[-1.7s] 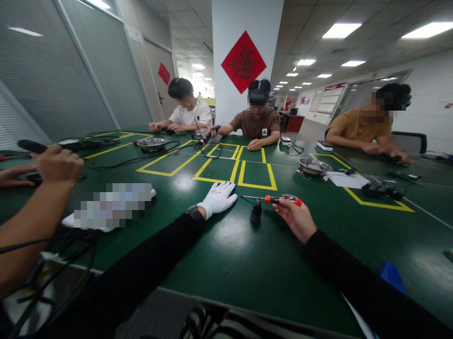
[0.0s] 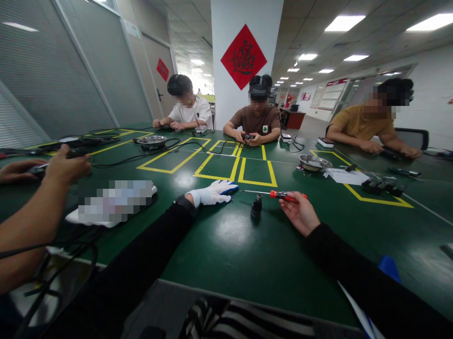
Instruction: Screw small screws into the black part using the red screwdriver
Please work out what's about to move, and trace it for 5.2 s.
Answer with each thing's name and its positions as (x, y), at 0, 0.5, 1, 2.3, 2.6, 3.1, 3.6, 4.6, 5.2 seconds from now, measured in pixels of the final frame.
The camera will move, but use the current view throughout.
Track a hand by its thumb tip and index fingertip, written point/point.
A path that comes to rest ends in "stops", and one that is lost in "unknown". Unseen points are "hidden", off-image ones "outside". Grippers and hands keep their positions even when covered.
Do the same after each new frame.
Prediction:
red and black screwdriver: (282, 196) (283, 195) (283, 195) (274, 205) (275, 222) stops
left hand: (231, 198)/(238, 187) (235, 201)/(239, 193) (238, 201)/(242, 192) (262, 211)/(259, 212) (263, 212)/(261, 211) (263, 215)/(259, 215) (266, 223)/(258, 221) (264, 215)/(259, 206) (263, 218)/(257, 207)
right hand: (289, 194)/(291, 194) (290, 194)/(292, 194) (290, 194)/(292, 193) (275, 207)/(280, 207) (273, 206)/(270, 206) (272, 215)/(265, 215) (266, 219)/(263, 219) (265, 210)/(263, 210) (264, 213)/(262, 214)

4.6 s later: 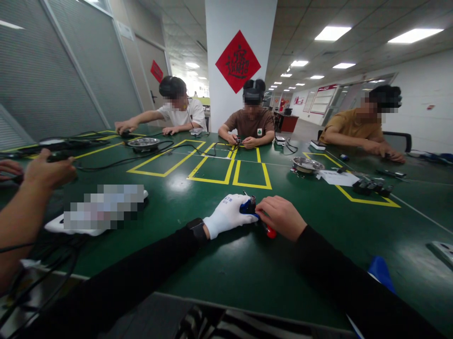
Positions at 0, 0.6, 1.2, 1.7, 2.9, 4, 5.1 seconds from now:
red and black screwdriver: (268, 228) (268, 228) (262, 222) (266, 224) (269, 220) (306, 182) (298, 196)
left hand: (257, 218)/(253, 210) (257, 221)/(251, 210) (246, 197)/(248, 181) (217, 172)/(225, 183) (230, 205)/(233, 190) (258, 219)/(262, 201) (259, 217)/(260, 203)
right hand: (259, 213)/(257, 213) (258, 216)/(256, 217) (273, 216)/(258, 217) (275, 219)/(261, 220) (276, 216)/(264, 219) (296, 188)/(297, 184) (280, 204)/(275, 203)

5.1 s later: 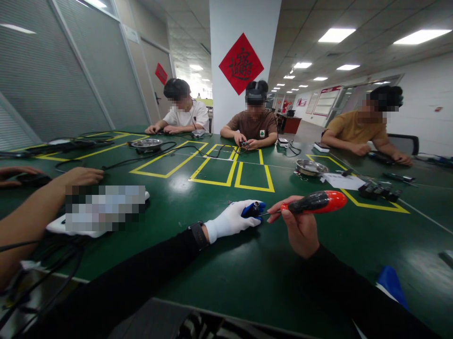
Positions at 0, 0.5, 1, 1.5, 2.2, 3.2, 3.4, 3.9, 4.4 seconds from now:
red and black screwdriver: (306, 204) (295, 189) (298, 194) (303, 200) (304, 198) (302, 197) (303, 196) (303, 196) (297, 194)
right hand: (284, 210)/(279, 209) (281, 200)/(277, 190) (278, 205)/(277, 197) (279, 209)/(282, 200) (280, 204)/(283, 197) (284, 204)/(281, 192) (284, 204)/(284, 193) (285, 204)/(285, 193) (280, 204)/(282, 196)

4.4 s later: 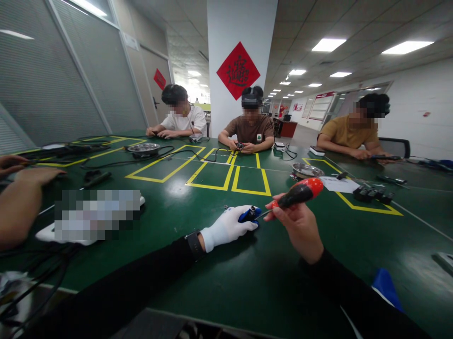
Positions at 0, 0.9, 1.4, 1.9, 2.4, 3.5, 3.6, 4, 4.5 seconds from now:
red and black screwdriver: (292, 198) (292, 207) (293, 206) (297, 204) (299, 205) (299, 206) (297, 202) (304, 205) (300, 198)
right hand: (275, 207)/(276, 199) (275, 216)/(271, 204) (274, 216)/(270, 209) (277, 213)/(274, 205) (278, 212)/(275, 207) (278, 212)/(278, 202) (277, 212)/(275, 206) (282, 208)/(286, 196) (286, 203)/(288, 199)

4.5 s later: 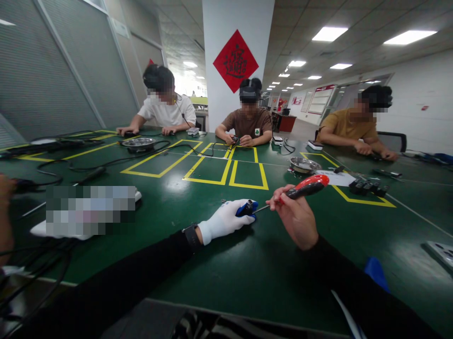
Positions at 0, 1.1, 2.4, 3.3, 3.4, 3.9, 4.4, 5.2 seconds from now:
red and black screwdriver: (296, 191) (298, 191) (297, 194) (309, 201) (311, 200) (311, 202) (295, 200) (270, 202)
left hand: (255, 219)/(255, 210) (255, 219)/(257, 212) (254, 219)/(255, 214) (250, 221)/(253, 192) (253, 225)/(251, 190) (251, 221)/(254, 196) (225, 183)/(223, 177) (227, 197)/(226, 188)
right hand: (282, 196)/(284, 192) (281, 200)/(288, 183) (275, 201)/(279, 195) (312, 188)/(302, 204) (314, 190)/(302, 204) (312, 192)/(303, 205) (278, 196)/(281, 191) (267, 202)/(268, 198)

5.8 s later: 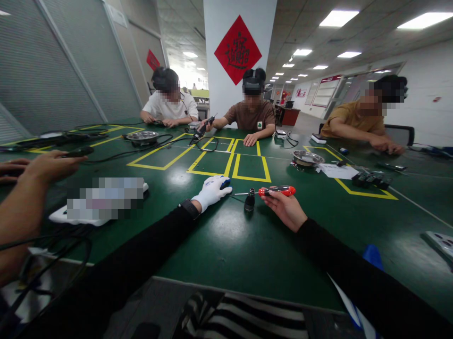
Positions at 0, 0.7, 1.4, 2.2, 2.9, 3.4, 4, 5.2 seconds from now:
red and black screwdriver: (271, 191) (280, 190) (283, 187) (261, 206) stops
left hand: (231, 188)/(230, 181) (229, 174)/(234, 180) (241, 181)/(243, 180) (249, 191)/(249, 204) (251, 193)/(251, 208) (255, 209)/(255, 179) (255, 210)/(255, 194) (253, 211)/(254, 194)
right hand: (270, 192)/(272, 189) (281, 189)/(282, 188) (285, 186)/(286, 185) (269, 198)/(265, 195) (262, 203)/(259, 200) (261, 201)/(259, 202) (257, 205)/(256, 208) (258, 204)/(256, 208)

